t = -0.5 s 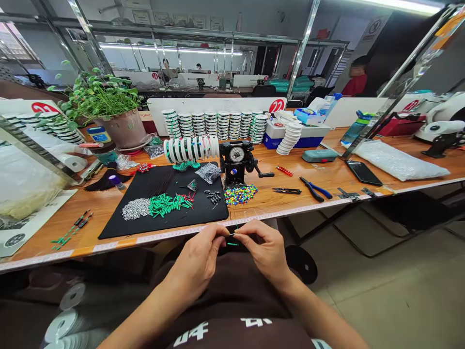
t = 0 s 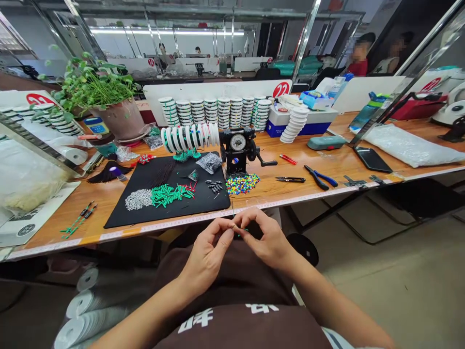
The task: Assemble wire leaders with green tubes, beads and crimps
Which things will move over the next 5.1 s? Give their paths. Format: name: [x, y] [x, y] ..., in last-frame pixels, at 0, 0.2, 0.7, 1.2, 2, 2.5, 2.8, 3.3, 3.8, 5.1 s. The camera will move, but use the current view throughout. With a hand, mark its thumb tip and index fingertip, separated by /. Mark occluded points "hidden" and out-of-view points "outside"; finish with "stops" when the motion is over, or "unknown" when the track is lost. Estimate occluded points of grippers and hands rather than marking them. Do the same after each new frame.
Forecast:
green line leader with tubes and beads: [236, 230] [225, 229] [221, 235] [221, 237] stops
left hand: [233, 230]/[237, 232] [226, 243]/[231, 243] [218, 249]/[223, 246] [220, 251]/[225, 250] stops
right hand: [239, 229]/[241, 230] [236, 231]/[238, 230] [224, 240]/[232, 241] [226, 244]/[231, 247] stops

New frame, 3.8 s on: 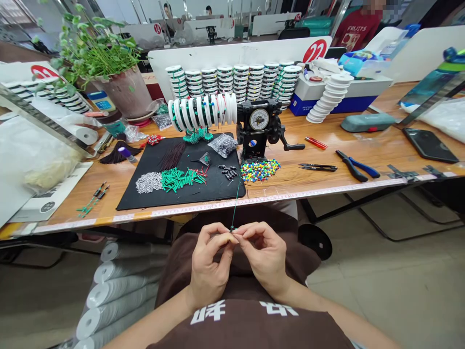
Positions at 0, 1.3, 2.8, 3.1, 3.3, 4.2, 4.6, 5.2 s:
green line leader with tubes and beads: [232, 229] [233, 229] [221, 226] [221, 226] [224, 227] [227, 228] stops
left hand: [230, 242]/[237, 241] [231, 243]/[238, 243] [223, 238]/[222, 241] [222, 239]/[225, 242] [224, 241]/[228, 245] [226, 242]/[234, 247] stops
right hand: [237, 235]/[243, 240] [238, 237]/[243, 239] [224, 231]/[230, 231] [224, 234]/[229, 236] [226, 236]/[231, 241] [230, 236]/[236, 242] [233, 235]/[239, 241] [235, 238]/[241, 243]

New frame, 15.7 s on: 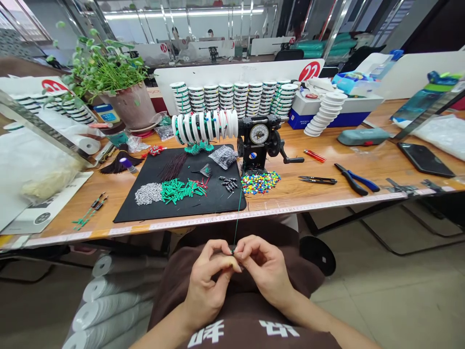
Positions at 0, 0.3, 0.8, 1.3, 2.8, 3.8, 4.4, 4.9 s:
green line leader with tubes and beads: [234, 249] [235, 249] [234, 249] [235, 250] [232, 249] [233, 252] [228, 249] [222, 246]
blue-handled pliers: [355, 178] [355, 178] [355, 178] [355, 178] [355, 178] [355, 178] [346, 158] [292, 225]
right hand: [238, 255]/[243, 264] [243, 255]/[246, 262] [240, 257]/[241, 263] [240, 253]/[246, 257] [236, 252]/[245, 257] [242, 247]/[244, 254] [344, 164]/[354, 167] [304, 227]/[284, 232]

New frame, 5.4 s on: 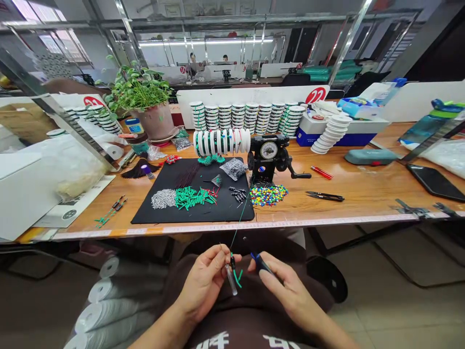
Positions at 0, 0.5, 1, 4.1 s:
blue-handled pliers: [260, 264] [254, 269] [256, 269] [424, 190]
left hand: [228, 252]/[229, 252] [233, 254]/[234, 258] [234, 255]/[235, 258] [269, 272]/[261, 272]
right hand: [260, 270]/[251, 279] [252, 277]/[260, 296] [254, 277]/[261, 296] [269, 273]/[266, 274]

